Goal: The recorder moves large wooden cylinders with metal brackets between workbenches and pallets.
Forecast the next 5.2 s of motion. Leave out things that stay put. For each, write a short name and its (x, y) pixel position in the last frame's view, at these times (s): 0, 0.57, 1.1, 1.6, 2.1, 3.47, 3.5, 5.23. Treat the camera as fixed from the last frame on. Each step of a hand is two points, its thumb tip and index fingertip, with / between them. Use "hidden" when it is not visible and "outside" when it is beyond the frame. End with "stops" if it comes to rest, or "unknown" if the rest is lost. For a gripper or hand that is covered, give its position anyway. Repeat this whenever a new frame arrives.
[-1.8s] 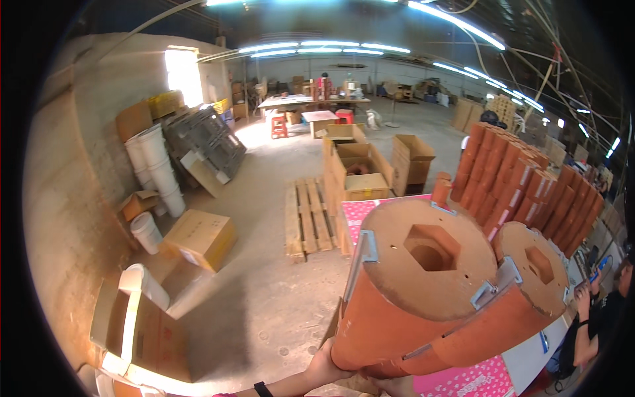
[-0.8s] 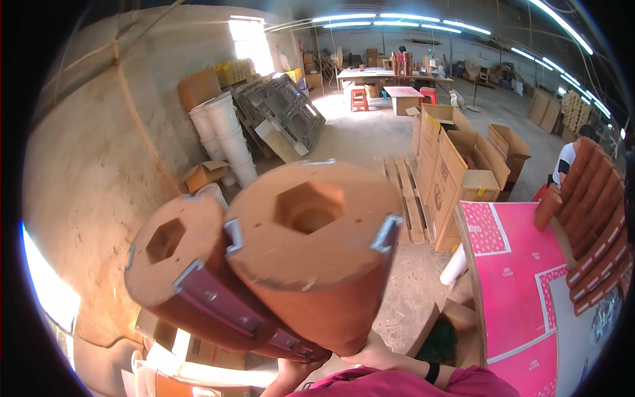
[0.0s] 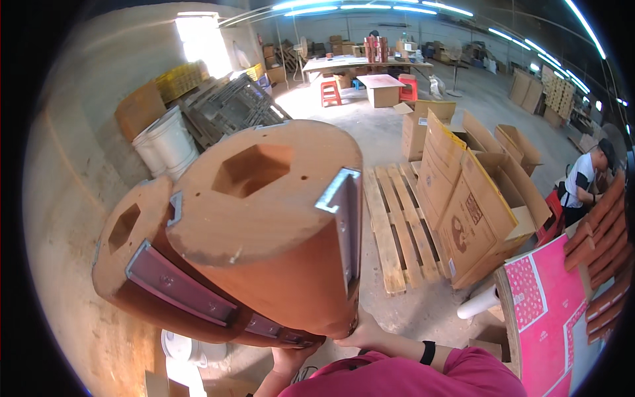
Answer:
tall stack of brown cylinders with metal brackets: (174, 278) (223, 152) (264, 104) (277, 83) (304, 64) (350, 55) (352, 55) (379, 76)
tall stack of brown cylinders with metal brackets: (278, 228) (287, 132) (311, 98) (316, 80) (335, 66) (370, 55) (372, 56) (399, 68)
left hand: (324, 348)/(308, 327) (317, 199)/(310, 194) (315, 137)/(309, 130) (320, 109)/(317, 105) (334, 87)/(333, 85) (378, 69)/(377, 69) (379, 69)/(378, 68) (385, 81)/(383, 81)
right hand: (336, 341)/(341, 304) (328, 199)/(332, 180) (322, 136)/(329, 126) (326, 106)/(332, 101) (338, 88)/(345, 85) (381, 67)/(383, 65) (382, 67)/(383, 66) (388, 77)/(387, 78)

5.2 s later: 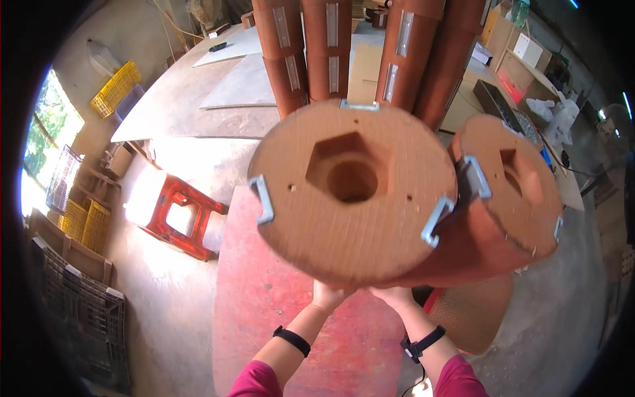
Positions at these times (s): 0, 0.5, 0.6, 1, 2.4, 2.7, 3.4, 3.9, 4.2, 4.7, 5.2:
tall stack of brown cylinders with metal brackets: (349, 203) (349, 182) (350, 188) (360, 199) hidden hidden hidden hidden hidden hidden hidden
tall stack of brown cylinders with metal brackets: (486, 218) (482, 204) (480, 205) (447, 208) hidden hidden hidden hidden hidden hidden hidden
left hand: (356, 284)/(349, 266) (359, 270)/(346, 251) (356, 270)/(348, 252) (360, 273)/(341, 244) outside outside outside unknown
right hand: (383, 279)/(378, 263) (370, 271)/(376, 255) (368, 272)/(376, 255) (370, 276)/(386, 252) (332, 356)/(326, 346) (281, 363)/(274, 351) (158, 368)/(157, 363) outside (136, 395)/(135, 390) unknown

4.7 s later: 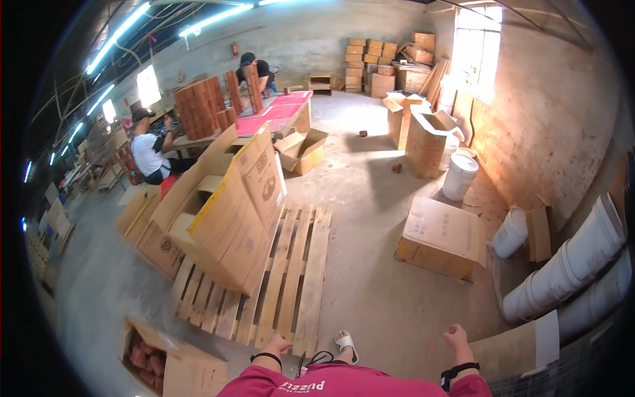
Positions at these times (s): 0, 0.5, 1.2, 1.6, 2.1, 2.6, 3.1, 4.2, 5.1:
short brown cylinder with metal brackets: (397, 168) (397, 168) (397, 168) (397, 168) (397, 168) (397, 168) (399, 181) (355, 120) (356, 121)
left hand: (294, 345)/(284, 338) (318, 269)/(310, 264) (317, 207)/(308, 208) (342, 168)/(335, 169) (355, 152)/(349, 154) (362, 144)/(358, 145) (369, 152)/(365, 154) (353, 112)/(356, 118) (354, 127)/(359, 128)
right hand: (445, 337)/(452, 332) (448, 323)/(448, 323) (416, 200)/(419, 200) (425, 198)/(429, 201) (416, 150)/(420, 151) (402, 156)/(408, 160) (397, 180)/(405, 185) (360, 123)/(359, 126) (368, 147)/(364, 145)

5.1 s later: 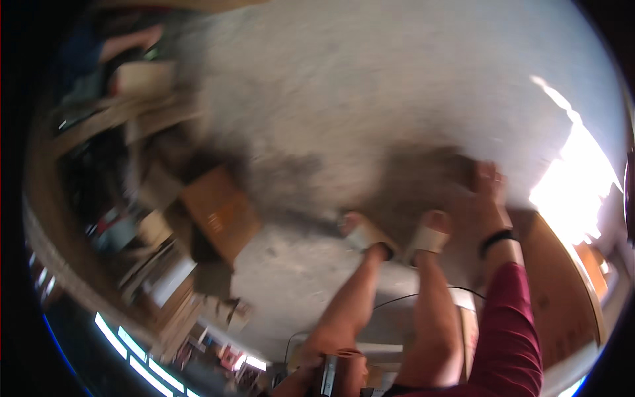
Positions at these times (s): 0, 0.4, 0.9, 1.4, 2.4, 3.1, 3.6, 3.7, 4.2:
short brown cylinder with metal brackets: (340, 374) (363, 371) outside outside hidden hidden hidden hidden hidden
short brown cylinder with metal brackets: (476, 175) (476, 203) (456, 229) (220, 395) hidden hidden hidden hidden hidden
left hand: (331, 350)/(350, 352) (357, 348)/(376, 346) outside outside/(103, 370) unknown
right hand: (470, 193)/(474, 166) (461, 217)/(475, 182) (492, 281)/(495, 242) outside/(125, 246) unknown

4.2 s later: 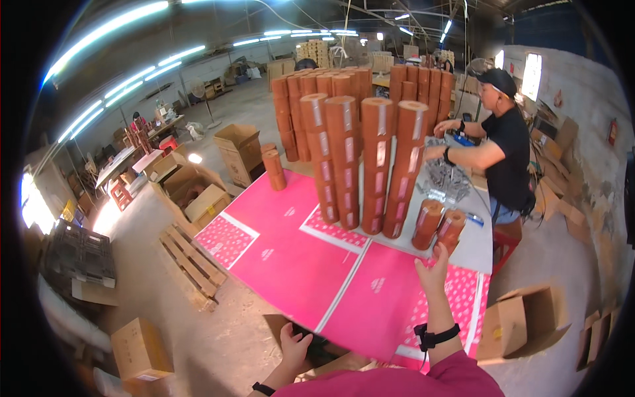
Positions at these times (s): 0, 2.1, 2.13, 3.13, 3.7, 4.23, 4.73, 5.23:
tall stack of brown cylinders with metal brackets: (320, 161) (320, 161) (320, 161) (325, 147) (333, 152) (334, 151) (345, 165) (344, 166)
tall stack of brown cylinders with metal brackets: (344, 164) (344, 164) (344, 164) (352, 153) (365, 159) (370, 161) (384, 176) (386, 175)
left hand: (310, 336)/(290, 324) (318, 161)/(304, 138) (318, 153)/(303, 128) (331, 139)/(317, 116) (334, 165)/(322, 147) (331, 174)/(321, 153) (334, 217)/(333, 198) (333, 221)/(333, 200)
right hand: (419, 261)/(442, 243) (340, 220)/(364, 210) (340, 218)/(364, 207) (340, 133)/(370, 120) (340, 180)/(370, 173) (340, 198)/(365, 189) (340, 226)/(368, 218) (342, 223)/(366, 214)

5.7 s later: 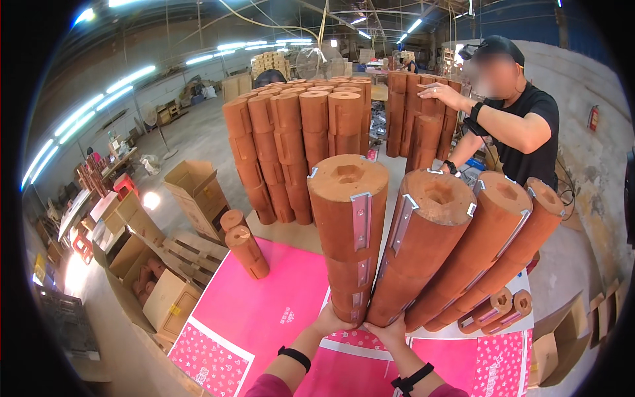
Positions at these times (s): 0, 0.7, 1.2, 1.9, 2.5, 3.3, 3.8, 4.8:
tall stack of brown cylinders with metal brackets: (349, 236) (318, 264) (288, 318) (243, 395) outside hidden hidden hidden
tall stack of brown cylinders with metal brackets: (417, 243) (403, 264) (403, 302) (371, 350) outside hidden (87, 367) (62, 306)
left hand: (358, 325)/(351, 295) (350, 348)/(340, 322) outside/(331, 379) outside unknown
right hand: (368, 323)/(399, 301) (363, 345)/(387, 317) outside/(365, 379) outside unknown

